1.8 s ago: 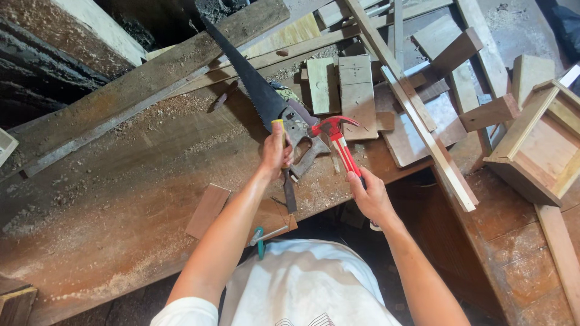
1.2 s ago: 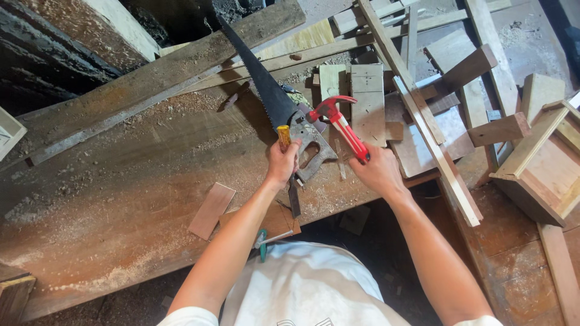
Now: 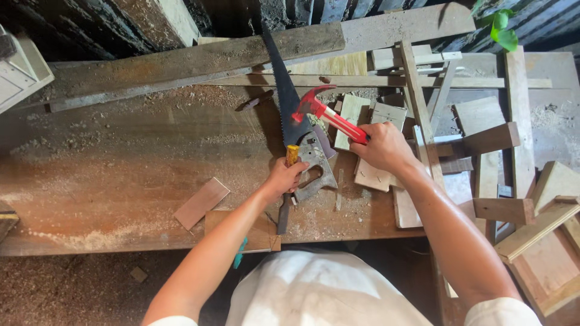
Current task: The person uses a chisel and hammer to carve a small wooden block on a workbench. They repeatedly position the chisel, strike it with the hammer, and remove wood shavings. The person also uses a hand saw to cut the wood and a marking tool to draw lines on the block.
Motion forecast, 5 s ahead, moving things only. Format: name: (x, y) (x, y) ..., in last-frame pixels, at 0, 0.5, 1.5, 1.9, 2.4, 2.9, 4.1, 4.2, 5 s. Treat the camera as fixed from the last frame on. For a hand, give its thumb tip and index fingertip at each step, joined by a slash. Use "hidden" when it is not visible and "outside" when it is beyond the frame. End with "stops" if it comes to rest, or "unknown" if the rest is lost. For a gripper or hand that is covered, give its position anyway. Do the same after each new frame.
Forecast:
red claw hammer: (349, 129) (339, 140) (344, 141) (352, 134) (345, 149) (343, 155) (359, 133) (350, 145) (367, 130)
right hand: (352, 148)/(357, 139) (347, 151)/(350, 141) (353, 157)/(355, 148) (351, 157)/(356, 151) (348, 166)/(352, 157) (350, 171)/(353, 163) (359, 156)/(363, 146) (360, 161)/(361, 149) (359, 154)/(365, 152)

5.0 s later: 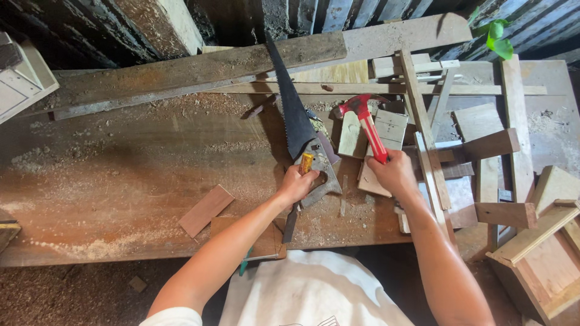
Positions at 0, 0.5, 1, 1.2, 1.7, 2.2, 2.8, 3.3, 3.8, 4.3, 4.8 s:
red claw hammer: (374, 141) (348, 159) (349, 156) (358, 147) (359, 143) (348, 150) (349, 144) (349, 153) (348, 156) (355, 145) (323, 173)
yellow-handled chisel: (297, 199) (296, 199) (295, 199) (295, 198) (294, 201) (293, 201) (291, 200) (296, 201) (297, 202) (297, 202) (249, 174)
left hand: (316, 172)/(311, 181) (315, 171)/(309, 181) (313, 171)/(307, 181) (312, 171)/(306, 181) (312, 171)/(307, 179) (312, 170)/(307, 179) (309, 170)/(303, 180) (315, 172)/(309, 183) (315, 173)/(311, 183) (315, 174)/(309, 185) (239, 141)/(240, 150)
right hand: (366, 165)/(371, 163) (355, 175)/(359, 168) (353, 173)/(357, 162) (359, 170)/(361, 161) (361, 163)/(364, 155) (356, 165)/(359, 155) (356, 162)/(359, 154) (358, 171)/(360, 162) (354, 172)/(358, 160) (358, 167)/(360, 160) (318, 185)/(328, 184)

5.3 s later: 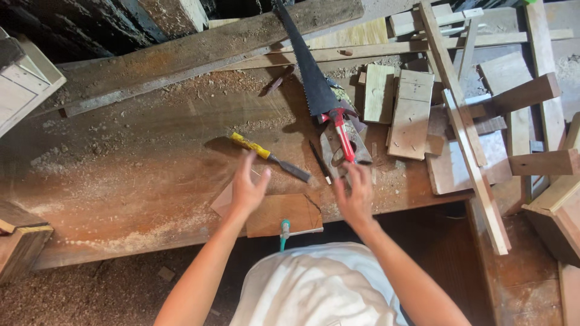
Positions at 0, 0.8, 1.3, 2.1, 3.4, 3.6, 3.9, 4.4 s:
small brown wooden board with marked line: (284, 214) (280, 220) (279, 219) (275, 215) (279, 214) (274, 213) (273, 216) (262, 216)
teal C-clamp: (285, 234) (285, 234) (285, 234) (276, 238) (277, 237) (274, 237) (273, 240) (282, 229)
left hand: (266, 173)/(252, 155) (274, 268)/(274, 214) (272, 266)/(270, 211) (282, 262)/(262, 216) (279, 242)/(265, 220) (277, 239)/(262, 219) (276, 241)/(266, 228) (295, 238)/(266, 238)
right hand: (338, 183)/(345, 166) (294, 251)/(285, 210) (293, 248)/(282, 208) (269, 260)/(283, 244) (263, 253)/(281, 245) (265, 252)/(271, 237) (262, 248)/(258, 239) (249, 233)/(274, 238)

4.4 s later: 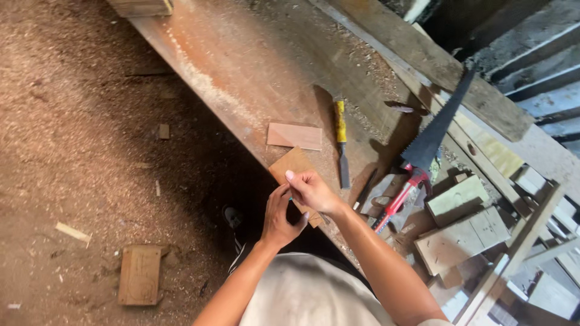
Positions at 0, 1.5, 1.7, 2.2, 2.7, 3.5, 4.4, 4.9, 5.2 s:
small brown wooden board with marked line: (296, 177) (297, 177) (303, 184) (316, 196) (316, 199) (314, 194) (306, 184) stops
teal C-clamp: (295, 201) (299, 189) (302, 194) (302, 197) (302, 201) (301, 199) (293, 204) (295, 202) (296, 200)
left hand: (306, 213)/(293, 189) (318, 201)/(310, 186) (314, 199)/(305, 177) (310, 199)/(310, 182) (316, 200)/(307, 180) (312, 196)/(305, 184) (313, 209)/(300, 186) (307, 194)/(299, 183) (304, 192)/(299, 184)
right hand: (291, 172)/(298, 195) (285, 191)/(288, 186) (310, 212)/(298, 187) (325, 210)/(290, 188) (331, 213)/(302, 190) (329, 210)/(305, 187) (300, 217)/(303, 197) (293, 218)/(302, 195) (290, 213)/(302, 195)

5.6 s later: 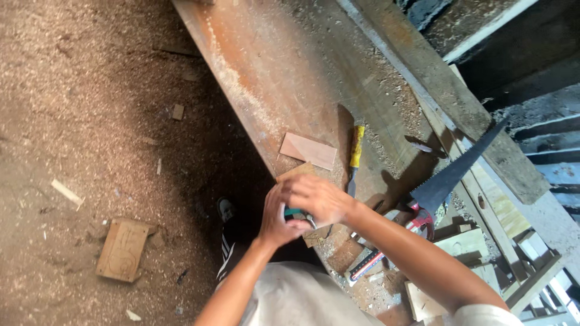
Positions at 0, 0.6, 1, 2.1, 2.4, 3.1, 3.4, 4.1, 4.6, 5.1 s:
small brown wooden board with marked line: (307, 201) (313, 187) stops
teal C-clamp: (295, 212) (289, 202) (302, 207) (305, 210) (298, 205) (291, 200) (291, 198) (305, 198) (299, 198) (299, 199)
left hand: (313, 216)/(295, 187) (335, 207)/(293, 178) (322, 204)/(288, 178) (327, 214)/(296, 173) (329, 218)/(298, 173) (300, 198)/(302, 192) (299, 199)/(302, 194) (317, 182)/(315, 199) (327, 181)/(314, 193) (326, 181)/(311, 194)
right hand: (291, 226)/(286, 199) (307, 212)/(306, 193) (307, 175)/(297, 178) (301, 171)/(301, 197) (302, 172)/(301, 197) (293, 170)/(282, 184) (293, 171)/(281, 184) (305, 205)/(310, 212) stops

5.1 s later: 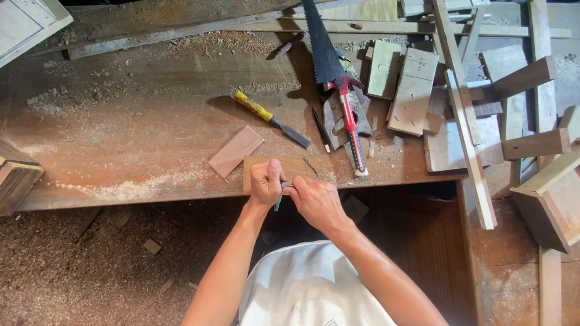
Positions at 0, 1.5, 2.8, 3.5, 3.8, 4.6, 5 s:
left hand: (275, 160)/(281, 178) (296, 189)/(291, 173) (298, 193)/(285, 161) (263, 198)/(265, 150) stops
right hand: (286, 188)/(299, 190) (313, 190)/(321, 179) (310, 201)/(318, 154) (309, 200)/(316, 154) (309, 200)/(316, 153) (305, 200)/(320, 152) (310, 173)/(321, 151)

